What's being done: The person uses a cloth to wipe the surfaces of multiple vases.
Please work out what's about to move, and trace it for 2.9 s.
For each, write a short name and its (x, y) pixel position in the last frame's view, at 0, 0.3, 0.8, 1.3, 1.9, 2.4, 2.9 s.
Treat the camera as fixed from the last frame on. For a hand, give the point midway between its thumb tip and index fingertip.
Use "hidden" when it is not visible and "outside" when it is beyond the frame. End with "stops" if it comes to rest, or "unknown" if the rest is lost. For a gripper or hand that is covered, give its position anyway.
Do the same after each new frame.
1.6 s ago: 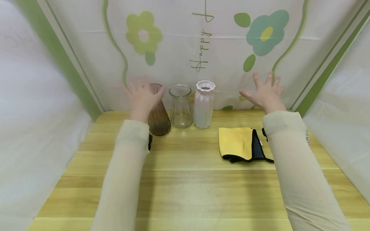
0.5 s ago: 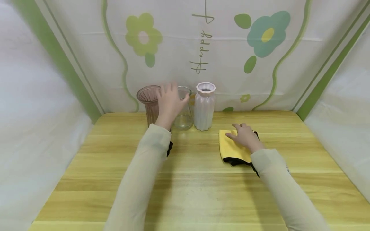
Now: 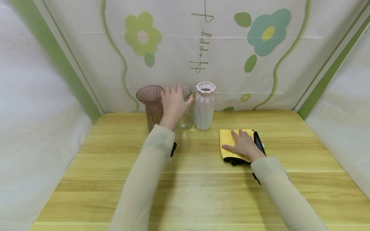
yellow cloth with black trim: (241, 146) (241, 146) (244, 145) (246, 144) (246, 144) (248, 142) (247, 141)
left hand: (186, 89) (189, 89) (198, 89) (206, 88) stops
right hand: (229, 139) (229, 140) (233, 139) (235, 139) (237, 139) (239, 136) (239, 135)

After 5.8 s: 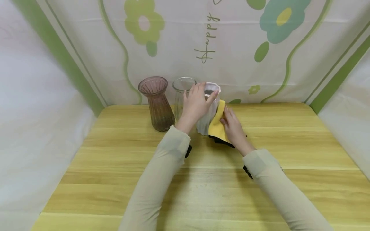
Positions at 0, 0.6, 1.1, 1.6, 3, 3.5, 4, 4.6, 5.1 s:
yellow cloth with black trim: (220, 123) (219, 116) (217, 117) (219, 125) (224, 127) (221, 116) stops
right hand: (223, 111) (223, 102) (219, 104) (219, 115) (221, 118) (220, 104) (220, 111) (220, 109) (218, 109)

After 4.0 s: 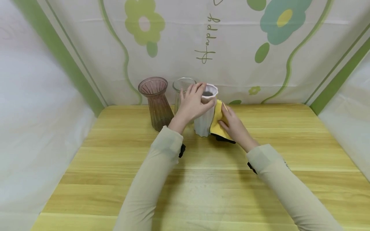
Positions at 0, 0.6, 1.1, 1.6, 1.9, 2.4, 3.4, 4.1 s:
yellow cloth with black trim: (220, 122) (220, 121) (219, 120) (223, 128) (221, 118) (220, 117) (219, 117) (224, 129)
right hand: (220, 112) (220, 110) (218, 110) (220, 118) (221, 106) (220, 106) (218, 106) (219, 122)

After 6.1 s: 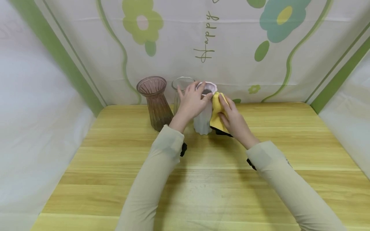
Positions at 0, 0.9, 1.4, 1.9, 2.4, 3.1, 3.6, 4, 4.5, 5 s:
yellow cloth with black trim: (220, 114) (221, 124) (217, 117) (222, 127) (220, 118) (224, 126) (226, 129) (219, 113) (215, 115) (218, 125)
right hand: (220, 104) (221, 112) (217, 104) (220, 116) (218, 107) (219, 116) (221, 120) (219, 100) (215, 103) (217, 115)

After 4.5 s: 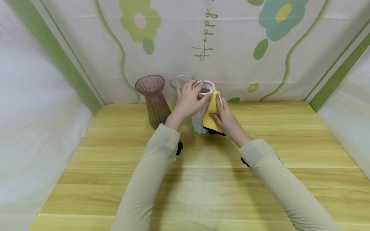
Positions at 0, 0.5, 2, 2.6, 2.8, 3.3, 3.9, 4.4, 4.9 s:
yellow cloth with black trim: (214, 114) (217, 124) (220, 126) (216, 116) (217, 112) (217, 121) (218, 119) (215, 115) (218, 125)
right hand: (214, 102) (216, 114) (218, 116) (217, 103) (218, 100) (217, 111) (217, 107) (216, 103) (217, 115)

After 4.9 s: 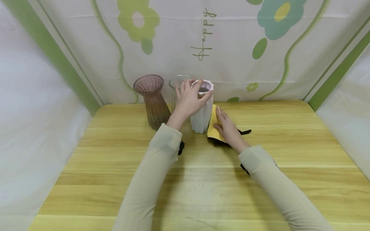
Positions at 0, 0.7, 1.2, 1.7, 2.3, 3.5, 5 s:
yellow cloth with black trim: (217, 125) (213, 110) (214, 122) (215, 119) (213, 113) stops
right hand: (216, 115) (215, 98) (214, 111) (215, 107) (214, 100) stops

